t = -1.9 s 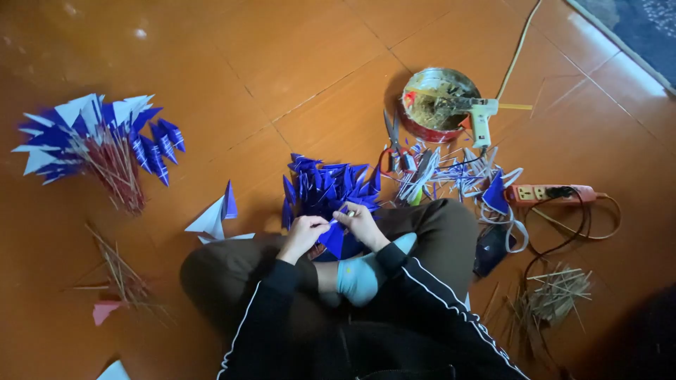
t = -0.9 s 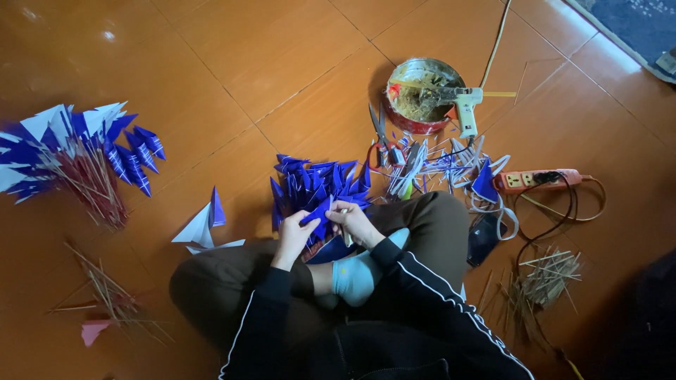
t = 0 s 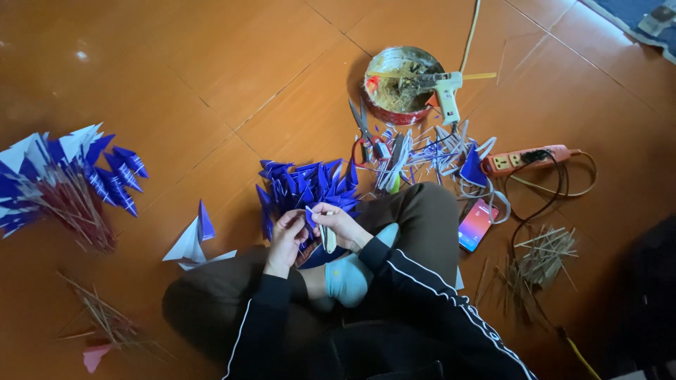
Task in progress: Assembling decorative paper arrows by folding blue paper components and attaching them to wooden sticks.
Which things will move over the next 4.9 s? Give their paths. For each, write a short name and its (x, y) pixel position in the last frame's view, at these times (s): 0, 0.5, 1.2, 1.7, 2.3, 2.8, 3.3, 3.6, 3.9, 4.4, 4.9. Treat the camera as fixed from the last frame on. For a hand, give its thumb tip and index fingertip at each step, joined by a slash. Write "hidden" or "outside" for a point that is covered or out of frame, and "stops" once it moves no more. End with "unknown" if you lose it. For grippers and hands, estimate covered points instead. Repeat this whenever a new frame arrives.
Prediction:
small cream stapler: (328, 237) (325, 226) (325, 207) (356, 200) hidden hidden hidden hidden hidden hidden hidden
blue paper piece: (311, 220) (306, 227) (306, 212) (308, 201) (308, 204) (309, 202) (311, 202) (310, 203) (311, 203) stops
right hand: (311, 217)/(313, 211) (311, 227)/(312, 223) (310, 213)/(311, 199) (340, 196)/(342, 181) (501, 240)/(502, 241) (510, 189)/(530, 163) (455, 236)/(452, 224) (471, 201)/(473, 196) (500, 182)/(511, 176) (472, 237)/(481, 222) (460, 249)/(463, 229)

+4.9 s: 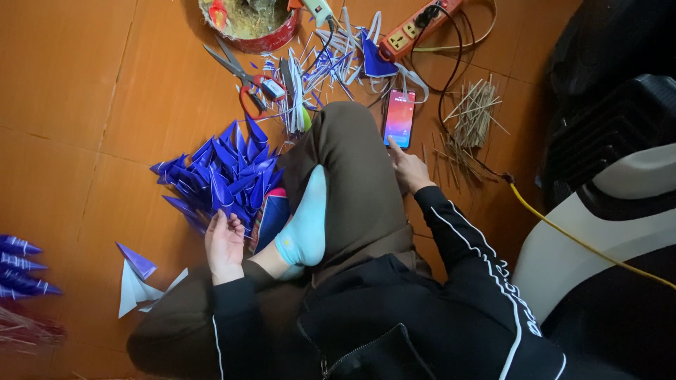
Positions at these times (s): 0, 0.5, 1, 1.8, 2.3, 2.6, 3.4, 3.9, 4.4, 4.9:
small cream stapler: hidden hidden hidden (354, 137) (240, 198) (237, 202) (233, 210) (227, 201) (235, 193) (234, 200)
blue paper piece: (221, 195) (220, 194) (218, 194) (214, 195) (221, 212) (226, 212) (221, 214) hidden hidden hidden
blue paper piece with white back: (134, 291) (134, 291) (134, 291) (134, 291) (134, 291) (134, 291) (134, 291) (134, 291) (134, 291) (106, 288)
left hand: (218, 208)/(222, 214) (217, 209)/(222, 214) (215, 209)/(220, 213) (213, 211)/(218, 215) (216, 214)/(218, 213) (219, 213)/(221, 212) (219, 214)/(218, 213) (195, 214)/(191, 210) (120, 286)/(119, 286) (117, 293)/(114, 293)
right hand: (393, 158)/(389, 136) (406, 156)/(412, 135) (391, 152)/(396, 130) (353, 111)/(345, 104) (239, 199)/(239, 196) (235, 207)/(237, 201) (227, 217)/(233, 208) (219, 200)/(222, 196) (227, 192)/(232, 192) (225, 198)/(231, 198)

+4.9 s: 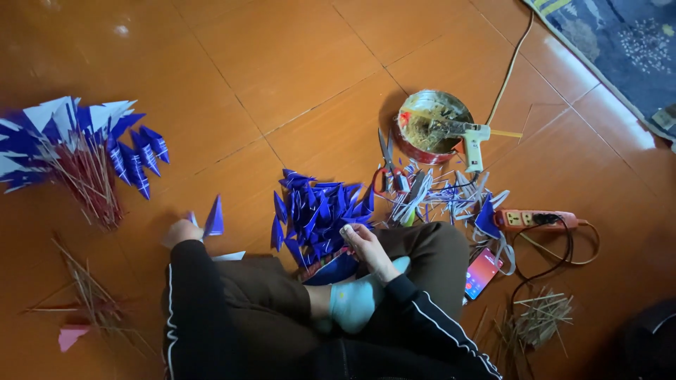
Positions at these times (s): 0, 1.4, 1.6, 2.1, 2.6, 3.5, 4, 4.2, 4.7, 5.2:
small cream stapler: (349, 232) (347, 248) (346, 248) (345, 249) (347, 247) (346, 250) (349, 254) (344, 242) (342, 238) (345, 232)
blue paper piece with white back: (192, 221) (328, 230) (330, 227) (325, 224) (330, 222) (325, 229) (322, 234) (322, 238) (326, 229) (326, 231)
left hand: (195, 230)/(189, 229) (319, 232)/(324, 223) (322, 232)/(320, 227) (321, 226)/(315, 231) (317, 224)/(318, 227) (326, 225)/(323, 220) (322, 229)/(320, 223) (322, 231)/(321, 226) (324, 234)/(326, 223) (321, 226)/(326, 214)
right hand: (347, 226)/(346, 229) (335, 225)/(336, 224) (339, 224)/(342, 223) (338, 223)/(342, 221) (341, 220)/(343, 220) (330, 227)/(330, 221) (327, 234)/(329, 230) (327, 238)/(329, 233) (326, 243)/(328, 237) (328, 237)/(332, 229)

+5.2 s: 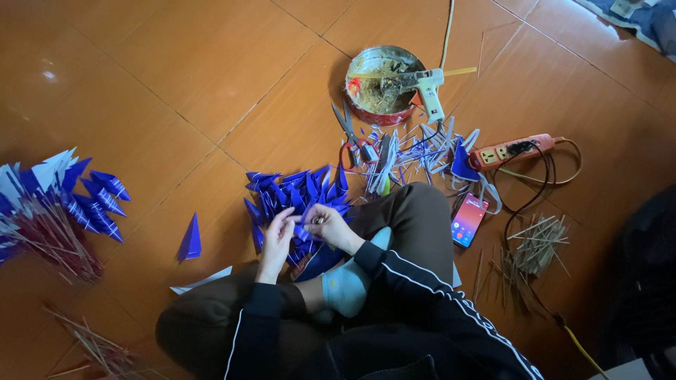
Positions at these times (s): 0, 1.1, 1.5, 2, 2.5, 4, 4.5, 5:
small cream stapler: (318, 221) (316, 221) (314, 226) (332, 225) (303, 217) (306, 221) (318, 206) (315, 207)
blue paper piece with white back: (299, 225) (304, 222) (303, 223) (294, 208) (294, 213) (305, 214) hidden hidden
blue paper triangle: (190, 241) (190, 241) (190, 241) (190, 241) (190, 241) (190, 241) (190, 241) (197, 229)
left hand: (292, 222)/(294, 208) (298, 225)/(299, 227) (297, 223)/(298, 227) (287, 218)/(289, 224) (284, 215)/(288, 220) (294, 220)/(298, 214) (274, 215)/(273, 210) (207, 246)/(192, 241)
right hand: (303, 230)/(305, 221) (301, 225)/(296, 207) (299, 229)/(291, 208) (323, 197)/(320, 198) (303, 218)/(303, 216) (301, 225)/(313, 225) (321, 194)/(318, 198) (319, 198)/(314, 202)

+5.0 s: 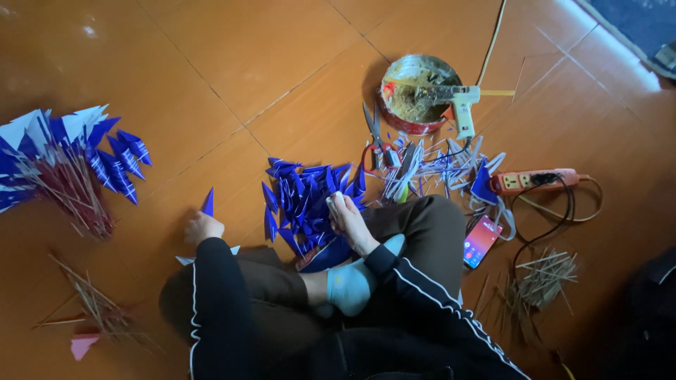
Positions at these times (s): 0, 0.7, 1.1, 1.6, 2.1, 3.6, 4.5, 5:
small cream stapler: (332, 203) (329, 205) (327, 203) (337, 227) (336, 213) (335, 235) stops
blue paper triangle: (208, 205) (217, 209) (223, 201) (314, 222) (315, 224) (316, 217) (310, 213) (316, 208)
left hand: (215, 223)/(201, 216) (221, 220)/(213, 219) (221, 205)/(218, 198) (305, 216)/(309, 201) (312, 220)/(312, 217) (303, 217)/(298, 217) (311, 217)/(293, 195) (311, 218)/(306, 218)
right hand: (338, 195)/(331, 197) (334, 196)/(328, 201) (331, 199)/(325, 198) (322, 207)/(321, 205) (319, 213)/(323, 211) (317, 221)/(316, 208) (318, 213)/(318, 207) (322, 208)/(326, 203)

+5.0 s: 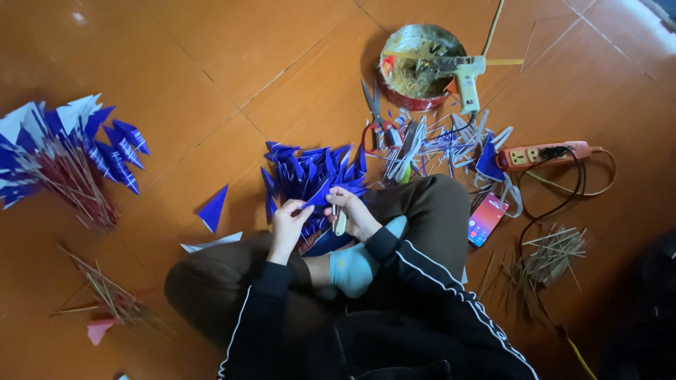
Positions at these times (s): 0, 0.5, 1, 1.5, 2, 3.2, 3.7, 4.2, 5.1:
small cream stapler: (339, 220) (336, 223) (338, 228) (330, 217) (338, 200) (349, 189) (336, 192) (329, 206) (349, 193)
blue paper triangle: (318, 199) (319, 208) (317, 216) (315, 222) (325, 209) (336, 196) (323, 199) (330, 200) hidden
blue paper triangle: (213, 210) (213, 210) (213, 210) (213, 210) (213, 210) (213, 210) (213, 210) (213, 210) (227, 194)
left hand: (315, 208)/(309, 208) (302, 202)/(308, 204) (314, 213)/(313, 206) (316, 216)/(311, 193) (321, 208)/(322, 209) (323, 207)/(322, 210) (314, 201)/(316, 204) (316, 201)/(318, 200) (226, 196)/(224, 191)
right hand: (325, 197)/(329, 193) (325, 201)/(328, 198) (315, 214)/(316, 207) (315, 225)/(315, 220) (320, 203)/(324, 192) (331, 197)/(343, 171) (334, 190)/(332, 191) (324, 209)/(329, 205) (352, 172)/(344, 174)

